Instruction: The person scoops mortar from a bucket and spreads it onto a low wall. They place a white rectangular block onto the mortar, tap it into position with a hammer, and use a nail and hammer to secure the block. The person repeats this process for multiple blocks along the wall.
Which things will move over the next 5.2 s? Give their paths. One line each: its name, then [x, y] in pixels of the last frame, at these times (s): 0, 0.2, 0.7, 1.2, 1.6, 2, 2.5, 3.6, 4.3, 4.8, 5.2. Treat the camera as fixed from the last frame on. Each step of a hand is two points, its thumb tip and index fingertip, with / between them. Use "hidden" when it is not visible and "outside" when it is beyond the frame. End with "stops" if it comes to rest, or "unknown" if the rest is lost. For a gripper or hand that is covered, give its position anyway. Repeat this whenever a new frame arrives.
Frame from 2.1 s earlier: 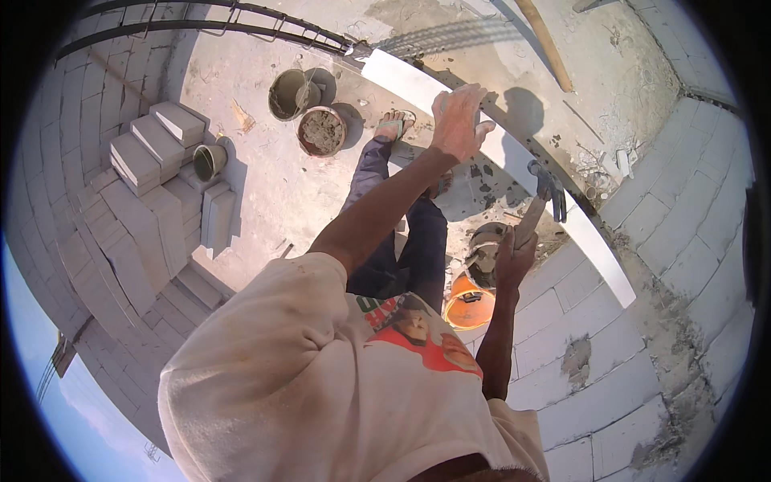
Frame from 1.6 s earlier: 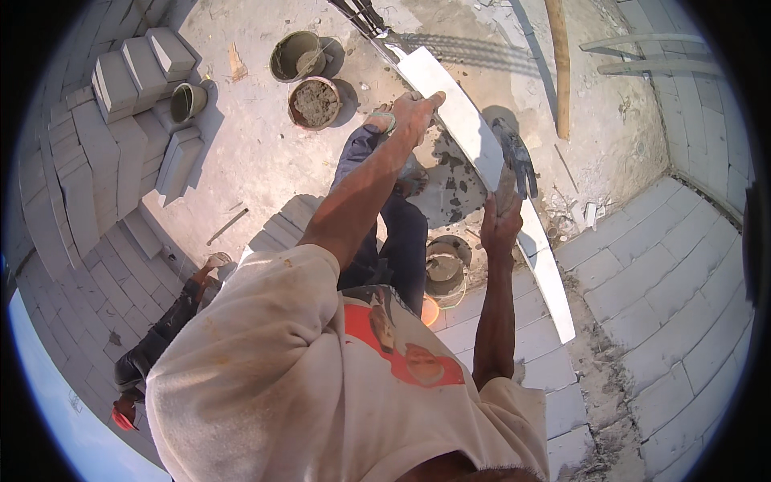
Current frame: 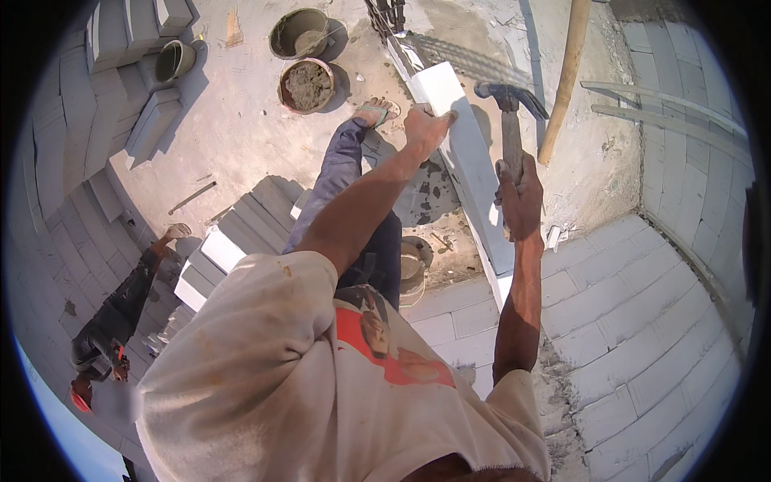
claw hammer with wooden handle: [511, 135] [477, 48] [433, 39] [464, 47] [445, 232] [353, 231] [352, 204] [348, 212] stops
mortar trowel: hidden hidden hidden hidden hidden [396, 268] [396, 268] [396, 264] [397, 272] [395, 231] [369, 95]
left hand: [458, 115]/[442, 116] [461, 116]/[448, 114] [465, 121]/[448, 114] [462, 120]/[446, 116] [436, 127]/[427, 121] [301, 163]/[331, 139] [304, 155]/[327, 136] [292, 168]/[311, 146] [289, 165]/[309, 146] [269, 154]/[282, 131] [263, 149]/[268, 130]
right hand: [501, 167]/[507, 158] [491, 70]/[488, 48] [452, 41]/[452, 37] [473, 65]/[474, 51] [425, 247]/[443, 243] [356, 225]/[350, 224] [347, 217]/[348, 210] [387, 264]/[387, 264] [377, 265]/[380, 269] [374, 229]/[375, 232] [341, 115]/[347, 117]

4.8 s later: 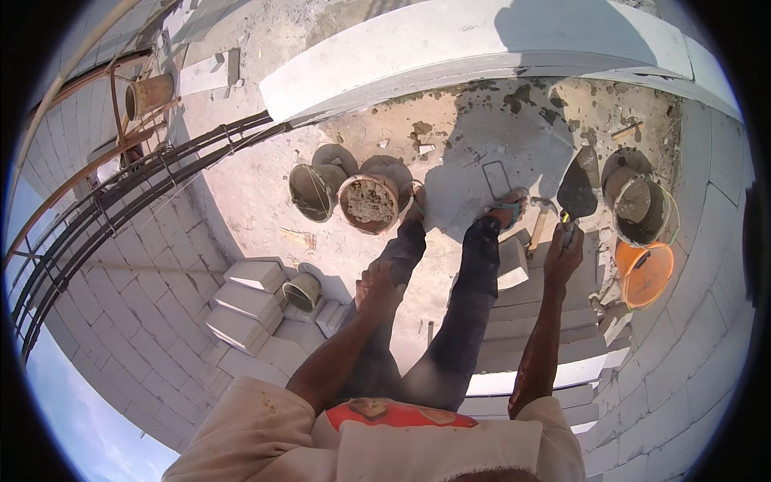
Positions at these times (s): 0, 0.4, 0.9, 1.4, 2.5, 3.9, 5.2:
mortar trowel: [576, 199] [367, 164] [336, 122] [323, 150] [629, 235] stops
short white cut block: [512, 261] [512, 261] [512, 261] [512, 261] [512, 261] [512, 261] [285, 156]
left hand: [401, 288]/[387, 263] [394, 290]/[381, 274] [390, 298]/[378, 282] [385, 297]/[374, 281] [388, 292]/[379, 274] [395, 298]/[387, 280] [407, 295]/[394, 284]
right hand: [560, 225]/[566, 225] [376, 206]/[385, 198] [340, 155]/[340, 151] [350, 184]/[344, 179] [614, 247]/[616, 248] [605, 256]/[602, 255] [331, 272]/[273, 117]

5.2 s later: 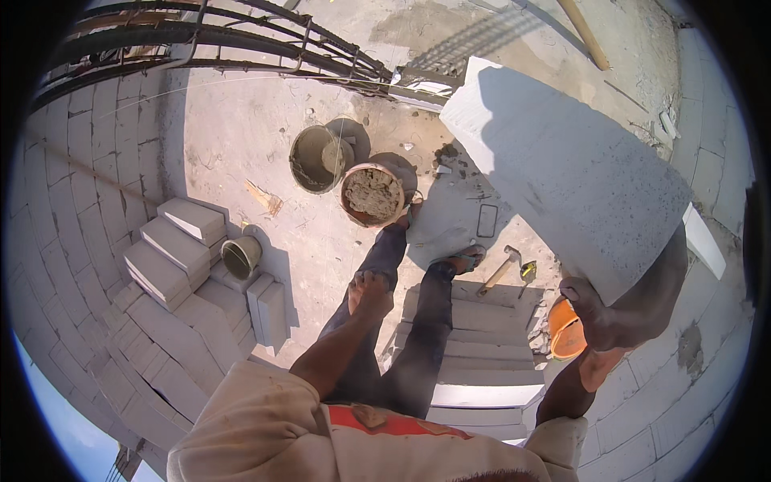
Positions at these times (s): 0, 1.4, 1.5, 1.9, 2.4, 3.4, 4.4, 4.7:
claw hammer with wooden handle: [500, 270] [500, 270] [500, 270] [500, 270] [500, 270] [484, 268] [509, 29] [477, 42]
short white cut block: [569, 175] [403, 73] [404, 73] [402, 74] [419, 73] stops
left hand: [389, 296]/[377, 282] [392, 293]/[377, 280] [392, 292]/[377, 279] [392, 292]/[378, 278] [389, 289]/[377, 274] [401, 293]/[396, 274] [428, 83]/[417, 58] [422, 91]/[419, 65]
right hand: [546, 271]/[634, 184] [419, 93]/[419, 39] [421, 95]/[421, 41] [422, 100]/[423, 43] [443, 302]/[466, 291] [478, 263]/[474, 268] [519, 47]/[520, 29] [490, 63]/[489, 51]

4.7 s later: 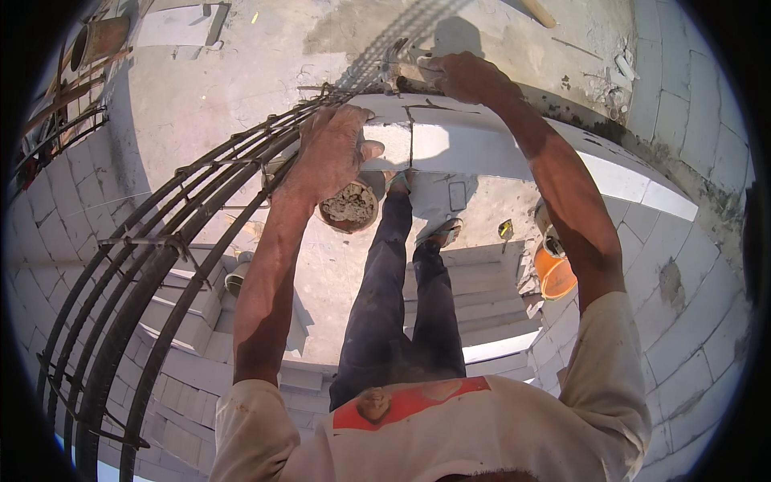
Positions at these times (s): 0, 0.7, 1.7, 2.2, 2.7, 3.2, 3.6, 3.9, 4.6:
claw hammer with wooden handle: [419, 61] [407, 82] [429, 76] [462, 154] [456, 126] [434, 127] [425, 129] [426, 139] [498, 298]
left hand: [376, 150]/[366, 118] [374, 150]/[369, 115] [381, 138]/[365, 109] [349, 113]/[335, 94] [347, 109]/[336, 90] [342, 114]/[335, 92] [337, 115]/[334, 89] [339, 119]/[336, 99] [336, 128]/[330, 100]
right hand: [435, 82]/[432, 64] [435, 92]/[432, 76] [450, 104]/[452, 74] [465, 196]/[472, 174] [455, 170]/[467, 146] [449, 167]/[465, 147] [443, 167]/[458, 149] [440, 174]/[455, 157] [484, 312]/[494, 299]

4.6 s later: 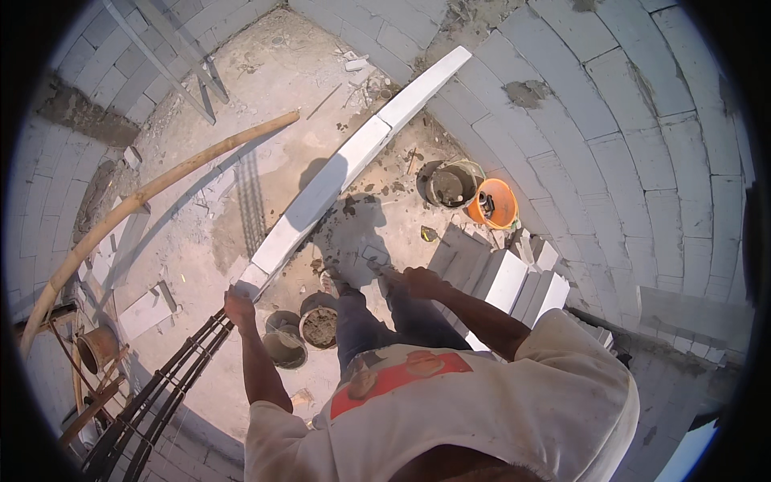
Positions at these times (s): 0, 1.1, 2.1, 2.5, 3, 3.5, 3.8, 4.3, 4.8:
claw hammer with wooden handle: [393, 276] [389, 235] [447, 316] [453, 302] [450, 226] [475, 85] [466, 80] stops
left hand: [244, 295]/[231, 287] [376, 383]/[387, 373] [324, 347]/[318, 345] [332, 293]/[328, 297] [306, 273]/[302, 270] [331, 210]/[322, 197] [334, 215]/[326, 202] [335, 214]/[327, 203] [341, 205]/[336, 198]
right hand: [407, 291]/[407, 278] [394, 256]/[379, 250] [448, 325]/[450, 325] [450, 305]/[451, 307] [447, 243]/[447, 248] [463, 95]/[462, 99] [453, 85]/[453, 88] stops

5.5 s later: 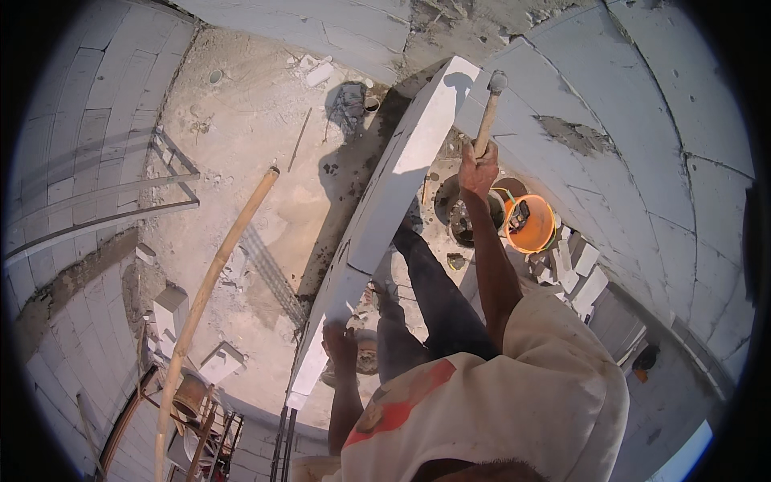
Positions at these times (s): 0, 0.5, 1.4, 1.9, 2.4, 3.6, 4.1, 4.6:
claw hammer with wooden handle: [488, 117] [457, 293] [415, 305] [362, 367] [337, 375] [319, 458] [295, 463] [314, 463]
left hand: [351, 330]/[342, 328] [366, 342]/[357, 336] [458, 355]/[461, 350] [433, 408]/[434, 402] [461, 355]/[466, 351] [374, 455]/[376, 447] outside outside
right hand: [469, 147]/[475, 148] [448, 306]/[451, 302] [429, 311]/[433, 300] [373, 365]/[372, 361] [347, 369]/[343, 365] [328, 456]/[327, 454] [301, 463]/[300, 464] [320, 467]/[321, 467]

